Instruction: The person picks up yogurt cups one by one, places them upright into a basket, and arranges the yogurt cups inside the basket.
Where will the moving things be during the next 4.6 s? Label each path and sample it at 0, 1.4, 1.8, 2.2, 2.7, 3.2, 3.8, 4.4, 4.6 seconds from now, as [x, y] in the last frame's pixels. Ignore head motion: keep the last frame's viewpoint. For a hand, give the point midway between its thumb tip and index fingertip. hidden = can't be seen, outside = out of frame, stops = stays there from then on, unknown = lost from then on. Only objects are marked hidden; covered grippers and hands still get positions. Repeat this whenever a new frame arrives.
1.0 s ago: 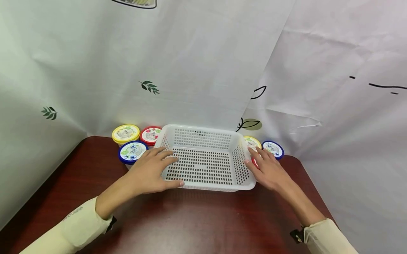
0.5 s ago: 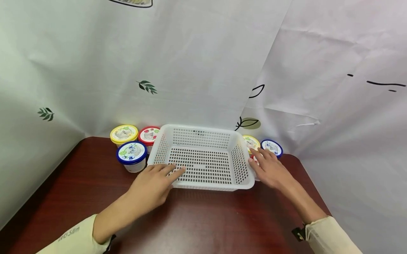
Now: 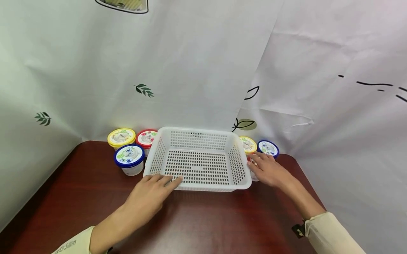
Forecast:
red-lidded yogurt cup: [255, 169] [259, 169] [260, 170] [261, 169] [267, 163] [265, 159] [260, 154] [250, 156] [242, 156]
right hand: [246, 160] [251, 171] [251, 172] [253, 170] [260, 166] [259, 160] [257, 156] [245, 157] [238, 158]

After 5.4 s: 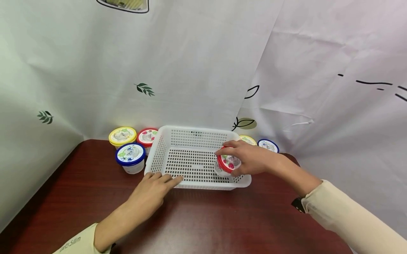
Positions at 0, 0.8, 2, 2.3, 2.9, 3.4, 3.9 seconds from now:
red-lidded yogurt cup: [227, 162] [224, 167] [225, 172] stops
right hand: [221, 166] [217, 171] [221, 178] [220, 176] [224, 171] [235, 161] [242, 157]

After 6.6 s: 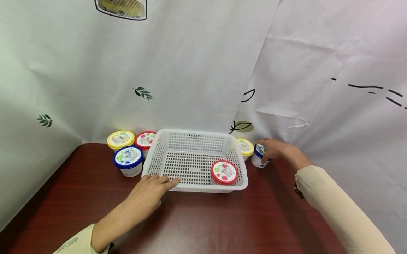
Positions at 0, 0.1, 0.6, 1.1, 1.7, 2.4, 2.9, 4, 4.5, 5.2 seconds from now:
blue-lidded yogurt cup: [262, 155] [262, 155] [262, 155] [263, 156] [263, 158] [268, 160] [269, 155] [264, 142] [252, 137] [239, 137]
right hand: [258, 153] [258, 154] [257, 153] [257, 154] [257, 156] [263, 157] [262, 152] [255, 139] [245, 132] [231, 134]

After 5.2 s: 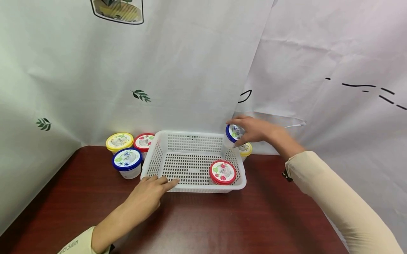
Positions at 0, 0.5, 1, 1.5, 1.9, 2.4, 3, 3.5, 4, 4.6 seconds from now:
blue-lidded yogurt cup: [234, 135] [226, 138] [222, 142] [219, 145] [220, 147] [219, 149] stops
right hand: [229, 135] [220, 137] [215, 140] [212, 142] [212, 144] [210, 146] [209, 149] [208, 150] [208, 150] [213, 144]

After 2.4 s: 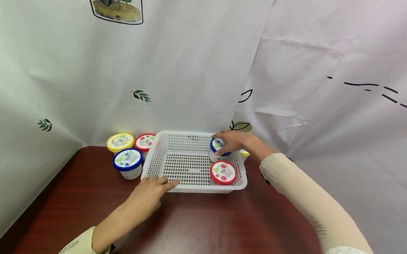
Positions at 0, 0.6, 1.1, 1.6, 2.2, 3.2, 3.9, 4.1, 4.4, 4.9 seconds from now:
right hand: [211, 146] [210, 149] [209, 150] [209, 150] [213, 145] [229, 140] [236, 142] [240, 146] [238, 149] [236, 151]

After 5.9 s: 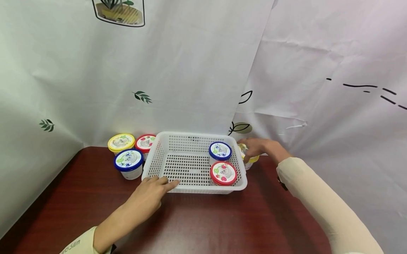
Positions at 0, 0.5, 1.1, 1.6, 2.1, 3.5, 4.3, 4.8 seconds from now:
yellow-lidded yogurt cup: [249, 156] [250, 158] [251, 161] [252, 155] [255, 151] [251, 145] [237, 146] [228, 145]
right hand: [239, 154] [241, 158] [243, 161] [245, 153] [248, 149] [242, 144] [228, 145] [220, 146]

